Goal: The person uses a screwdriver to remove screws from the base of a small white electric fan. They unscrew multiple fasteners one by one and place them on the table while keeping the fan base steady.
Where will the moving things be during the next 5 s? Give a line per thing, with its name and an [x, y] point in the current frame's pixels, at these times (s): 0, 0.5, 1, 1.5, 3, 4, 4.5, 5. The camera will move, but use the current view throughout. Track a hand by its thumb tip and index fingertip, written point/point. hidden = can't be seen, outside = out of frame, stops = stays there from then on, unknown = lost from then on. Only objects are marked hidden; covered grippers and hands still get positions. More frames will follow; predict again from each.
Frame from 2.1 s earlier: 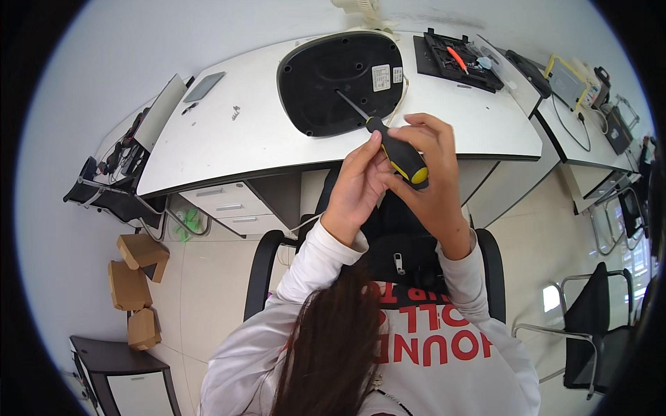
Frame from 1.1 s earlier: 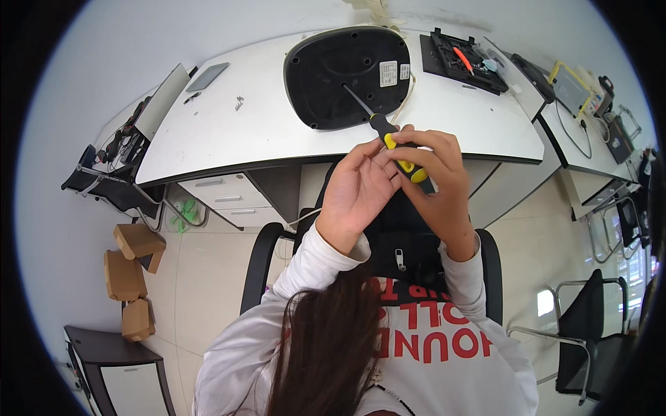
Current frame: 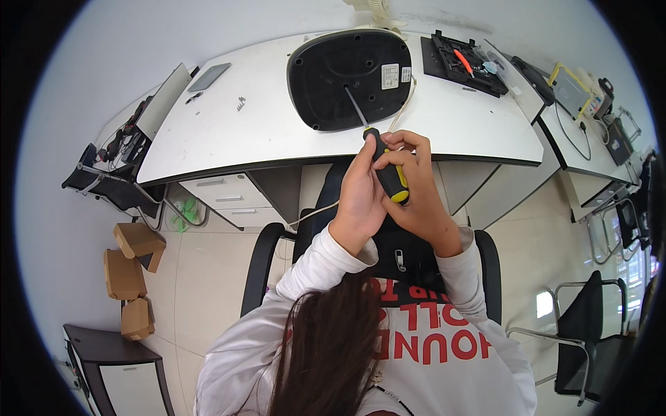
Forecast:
left hand: [360, 138]/[396, 134] [365, 139]/[401, 131] [371, 142]/[406, 133] [370, 142]/[406, 132] [364, 142]/[397, 132] [359, 136]/[396, 127] [355, 141]/[393, 125] [353, 137]/[381, 123]
right hand: [383, 189]/[382, 162] [384, 189]/[376, 159] [387, 191]/[378, 163] [387, 191]/[379, 163] [381, 189]/[377, 167] [385, 188]/[383, 168] [378, 192]/[377, 175] [372, 195]/[368, 185]

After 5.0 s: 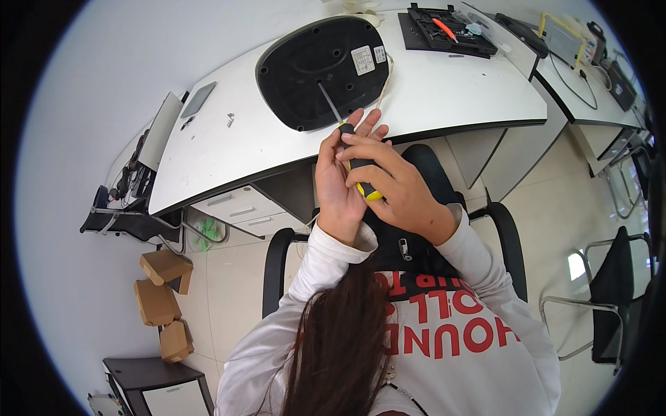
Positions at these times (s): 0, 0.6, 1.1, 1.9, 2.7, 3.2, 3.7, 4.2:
black and yellow screwdriver: [352, 138] [352, 142] [357, 148] [348, 169] [351, 169] [349, 171] [352, 168] [383, 138]
small silver screw: hidden [319, 82] [320, 85] [310, 106] [221, 126] [227, 127] hidden hidden
left hand: [332, 132]/[360, 111] [334, 136]/[362, 115] [326, 127]/[349, 110] [301, 108]/[306, 105] [223, 127]/[217, 126] [225, 129]/[221, 126] [227, 128]/[218, 125] [224, 116]/[208, 113]
right hand: [363, 188]/[354, 179] [366, 191]/[356, 183] [370, 198]/[365, 195] [368, 218]/[370, 219] [367, 211]/[372, 216] [370, 208]/[370, 213] [372, 207]/[369, 209] [399, 178]/[401, 175]

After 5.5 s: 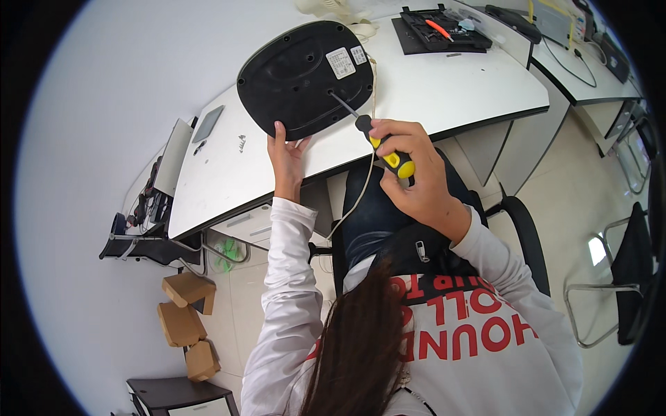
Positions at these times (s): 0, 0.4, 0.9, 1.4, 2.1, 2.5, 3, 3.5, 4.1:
black and yellow screwdriver: [371, 131] [344, 116] [323, 82] [308, 96] [325, 96] [316, 112] [337, 129] [357, 132] [363, 162]
black oval fan base: [305, 80] [297, 78] [290, 77] [284, 78] [287, 77] [288, 77] [291, 81] [302, 84] [307, 98]
left hand: [276, 121]/[281, 115] [269, 124]/[280, 115] [286, 124]/[281, 115] [280, 124]/[277, 115] [281, 123]/[277, 116] [281, 124]/[278, 117] [285, 124]/[280, 118] [294, 125]/[287, 123] [301, 170]/[293, 166]
right hand: [386, 168]/[384, 151] [348, 144]/[355, 112] [325, 94]/[334, 57] [327, 108]/[314, 81] [344, 109]/[337, 81] [343, 131]/[326, 118] [375, 149]/[350, 144] [362, 167]/[362, 126] [383, 206]/[364, 184]

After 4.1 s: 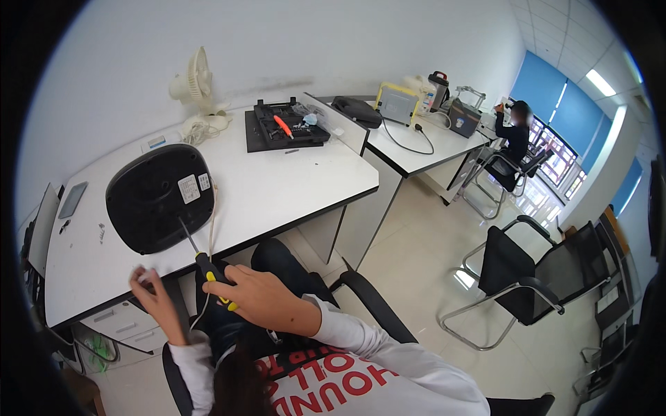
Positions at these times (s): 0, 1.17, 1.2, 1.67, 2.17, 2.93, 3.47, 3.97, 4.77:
left hand: [153, 269]/[146, 265] [193, 273]/[214, 268] [193, 275]/[214, 268] [200, 263]/[221, 257] [195, 275]/[213, 262] [187, 271]/[209, 257] [186, 272]/[201, 260] [188, 272]/[207, 254] [194, 269]/[207, 252]

